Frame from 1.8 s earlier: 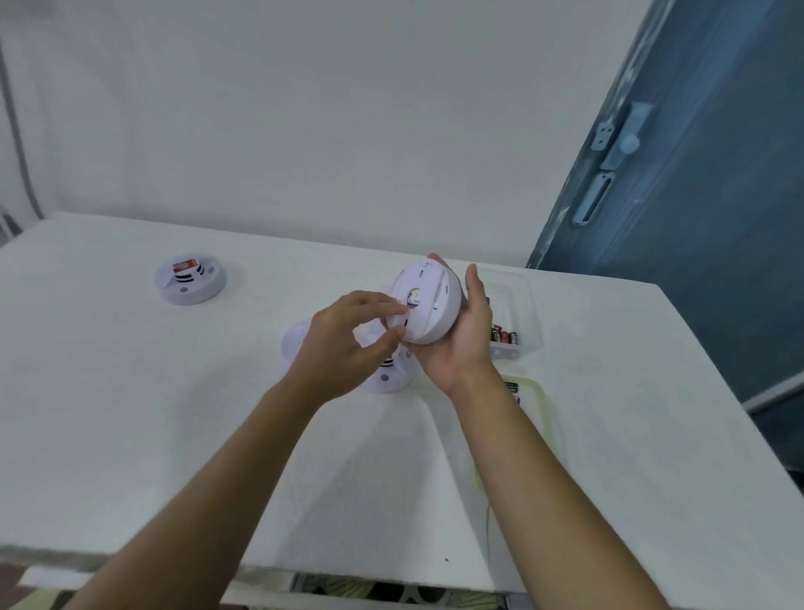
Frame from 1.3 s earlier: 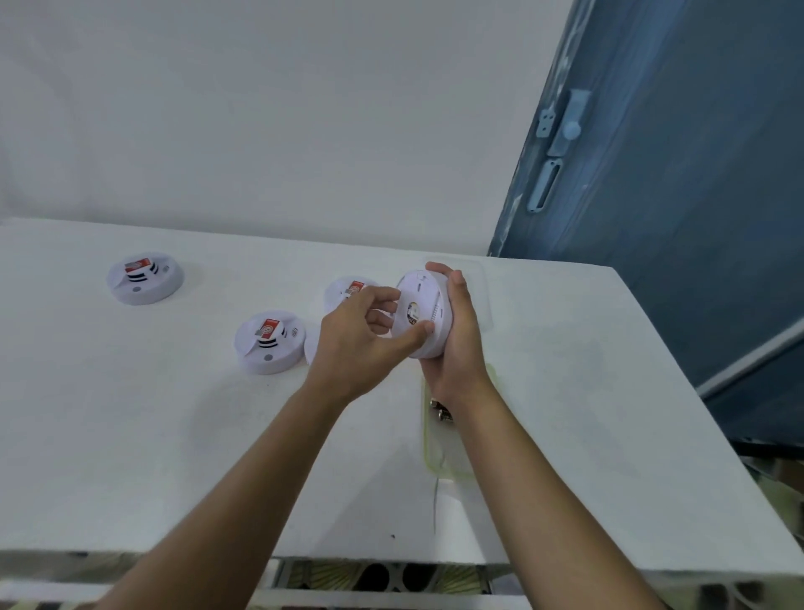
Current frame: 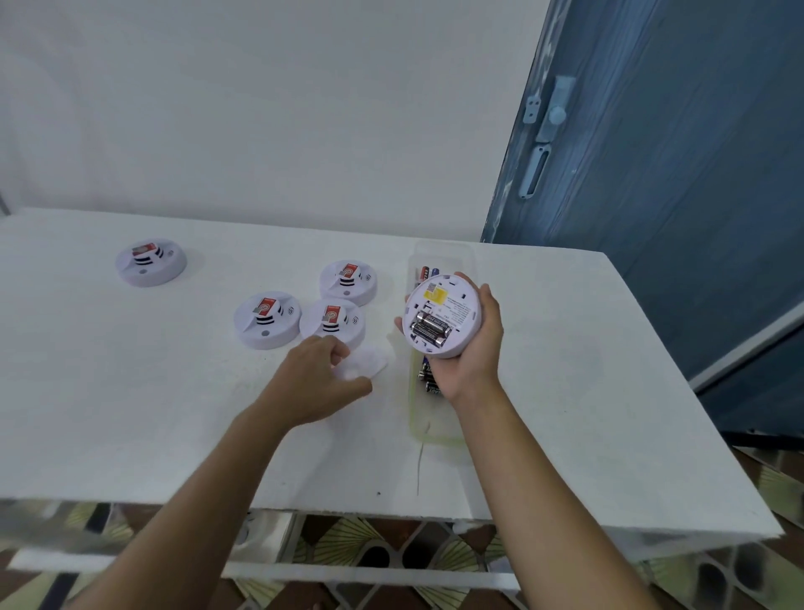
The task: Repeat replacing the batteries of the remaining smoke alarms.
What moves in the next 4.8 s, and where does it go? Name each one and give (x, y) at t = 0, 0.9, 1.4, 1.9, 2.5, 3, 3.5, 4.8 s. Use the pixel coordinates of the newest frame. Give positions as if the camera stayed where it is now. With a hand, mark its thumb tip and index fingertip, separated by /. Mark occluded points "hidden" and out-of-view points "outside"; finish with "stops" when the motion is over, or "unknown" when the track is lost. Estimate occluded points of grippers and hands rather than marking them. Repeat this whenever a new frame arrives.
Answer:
white round smoke alarm: (442, 314) (452, 320) (454, 318) (462, 320) (464, 322) (471, 318) (473, 314) (478, 316)
white plastic mounting plate: (359, 365) hidden hidden (333, 385) stops
black AA battery: (432, 323) (435, 331) (437, 330) (446, 332) (447, 332) (454, 326) stops
black AA battery: (427, 335) (429, 340) (431, 338) (439, 338) (442, 338) (449, 333) (457, 340) (462, 340)
left hand: (368, 382)/(349, 360) (436, 337)/(421, 317) (445, 342)/(423, 322) (458, 349)/(433, 326) (462, 345)/(445, 317) (465, 338)/(448, 312) (458, 322)/(444, 315) (464, 321)/(439, 310)
right hand: (472, 285)/(443, 278) (472, 293)/(454, 282) (474, 289)/(454, 277) (483, 293)/(463, 280) (481, 297)/(465, 284) (494, 295)/(477, 280) (500, 288)/(482, 274) (503, 292)/(489, 278)

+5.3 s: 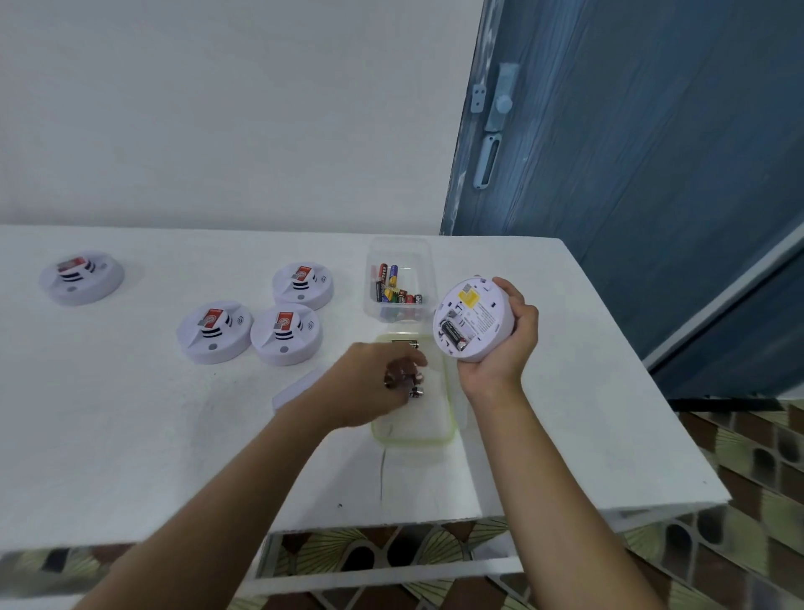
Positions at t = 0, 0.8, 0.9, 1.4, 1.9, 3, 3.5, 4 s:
white round smoke alarm: (474, 318) (448, 318) (444, 318) (442, 320) (460, 316) (483, 313) (474, 304) (486, 293)
black AA battery: (402, 366) hidden hidden hidden hidden (408, 342) stops
black AA battery: (452, 335) (428, 336) (423, 337) (422, 340) (438, 339) (413, 334) stops
left hand: (404, 385)/(424, 364) (441, 346)/(426, 299) (439, 349)/(421, 306) (428, 349)/(421, 312) (457, 348)/(447, 323) (394, 326)/(406, 330) (409, 305)/(414, 306) (417, 294)/(420, 288)
right hand: (507, 299)/(489, 282) (474, 290)/(456, 277) (466, 292)/(450, 279) (463, 293)/(448, 280) (484, 296)/(472, 279) (503, 292)/(490, 277) (496, 282)/(482, 267) (513, 272)/(498, 259)

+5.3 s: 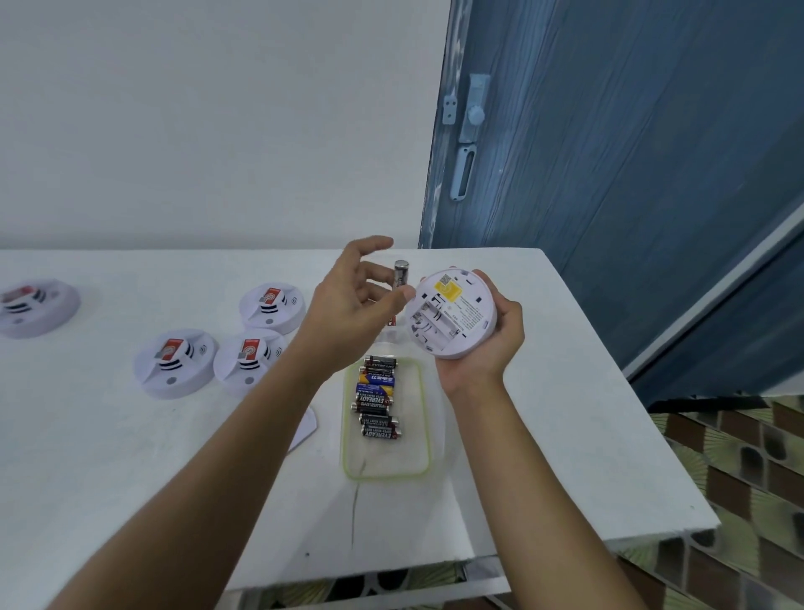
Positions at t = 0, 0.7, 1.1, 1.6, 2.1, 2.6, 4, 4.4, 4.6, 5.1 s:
white round smoke alarm: (452, 312) (429, 313) (427, 316) (441, 320) (462, 313) (464, 310) (419, 310) (394, 314) stops
black and silver AA battery: (400, 277) (404, 315) (411, 327) (429, 328) (451, 320) (452, 315) (404, 315) (381, 322) stops
black and silver AA battery: hidden hidden hidden hidden hidden hidden (395, 329) (371, 339) (357, 322) (348, 315)
left hand: (407, 288)/(392, 245) (410, 311)/(392, 304) (409, 316)/(396, 314) (409, 319)/(422, 327) (372, 313)/(385, 308) (379, 317)/(379, 317) (397, 333)/(404, 323) (379, 361)/(378, 333) (356, 322)/(360, 319) (351, 328)/(354, 299)
right hand: (486, 291)/(464, 275) (457, 292)/(436, 272) (454, 293)/(432, 274) (463, 294)/(448, 282) (489, 291)/(475, 279) (489, 286)/(476, 274) (445, 284)/(429, 272) (419, 287)/(401, 273) stops

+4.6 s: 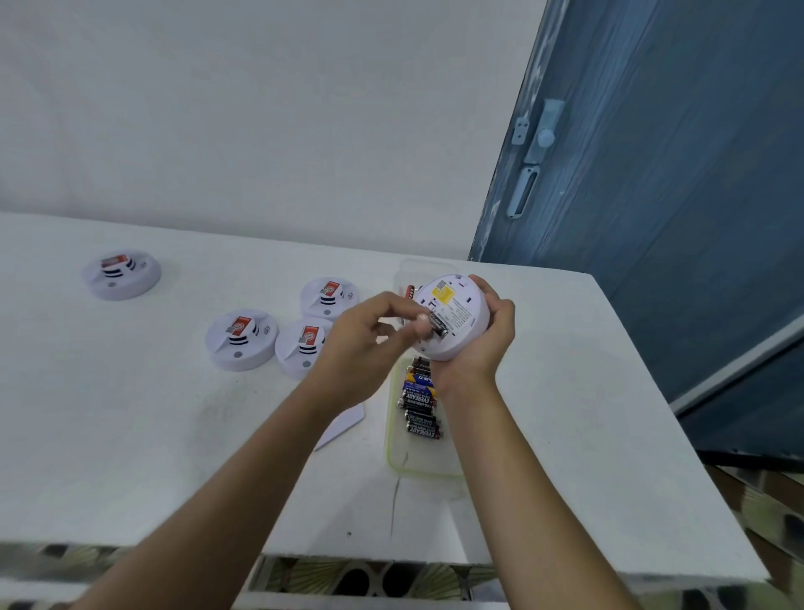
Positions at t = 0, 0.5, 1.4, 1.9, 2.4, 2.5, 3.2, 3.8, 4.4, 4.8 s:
white round smoke alarm: (450, 317) (450, 318) (440, 319) (433, 327) (431, 337) (429, 337) (400, 334) stops
white plastic mounting plate: (343, 424) (343, 424) (343, 424) (343, 424) (333, 415) (333, 413) (371, 334) (375, 333) (382, 331) (395, 330)
black and silver AA battery: (437, 323) (436, 324) (425, 325) (419, 335) (419, 344) (416, 345) hidden hidden hidden hidden
black and silver AA battery: (423, 321) (413, 313) (419, 330) (410, 342) (413, 354) (410, 354) hidden hidden hidden hidden
left hand: (421, 321)/(426, 318) (416, 326)/(421, 299) (424, 342)/(425, 329) (420, 358)/(383, 352) (349, 429)/(336, 392) (346, 425)/(332, 388) (389, 345)/(369, 305) (395, 337)/(375, 303) (393, 354)/(386, 311) (395, 359)/(399, 325)
right hand: (476, 293)/(459, 280) (476, 295)/(458, 281) (465, 295)/(449, 283) (458, 305)/(440, 289) (461, 315)/(443, 301) (457, 314)/(439, 299) (420, 304)/(400, 290) (418, 303)/(398, 287) (421, 306)/(402, 290) (426, 305)/(404, 294)

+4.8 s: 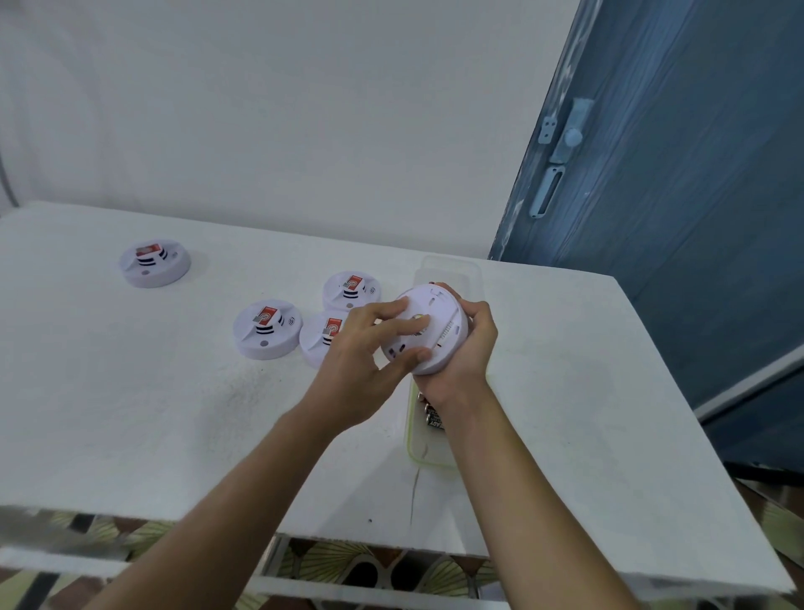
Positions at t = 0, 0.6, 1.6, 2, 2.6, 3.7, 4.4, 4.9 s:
white round smoke alarm: (426, 328) (419, 316) (409, 295) (405, 294) (402, 289) (312, 276) (279, 272) (284, 280)
left hand: (420, 352)/(425, 319) (404, 327)/(402, 299) (400, 326)/(382, 272) (396, 325)/(376, 274) (393, 320)/(373, 269) (276, 271)/(278, 264) (259, 263)/(263, 277) (275, 267)/(257, 271)
right hand: (451, 300)/(430, 289) (450, 290)/(414, 293) (438, 285)/(431, 288) (434, 284)/(428, 286) (433, 279)/(426, 280) (341, 284)/(338, 268) (291, 262)/(281, 271) (274, 254)/(287, 266)

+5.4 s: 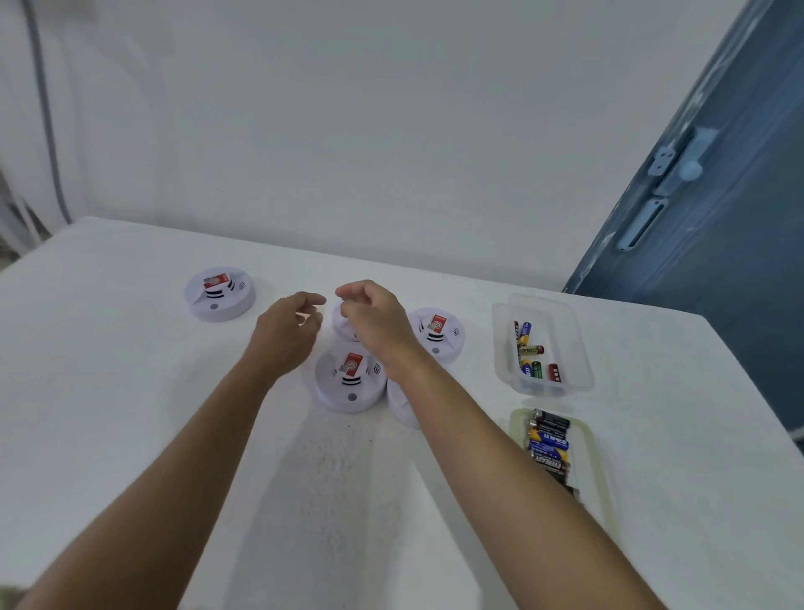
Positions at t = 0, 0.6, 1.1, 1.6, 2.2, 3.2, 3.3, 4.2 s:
white round smoke alarm: (220, 293) (221, 292) (220, 290) (251, 281) (358, 311) (503, 383) (510, 389) (515, 408)
white plastic mounting plate: hidden hidden hidden hidden (346, 305) (497, 384) (506, 390) (517, 413)
left hand: (314, 312)/(323, 302) (198, 284)/(183, 291) (208, 287)/(183, 294) (259, 298)/(228, 278) (354, 345)/(337, 313) (515, 403)/(484, 348) (524, 407)/(492, 355) (530, 416)/(501, 382)
right hand: (348, 309)/(335, 293) (236, 310)/(253, 288) (242, 314)/(231, 309) (273, 291)/(262, 280) (374, 275)/(344, 289) (519, 346)/(501, 341) (529, 349)/(512, 348) (547, 382)/(518, 362)

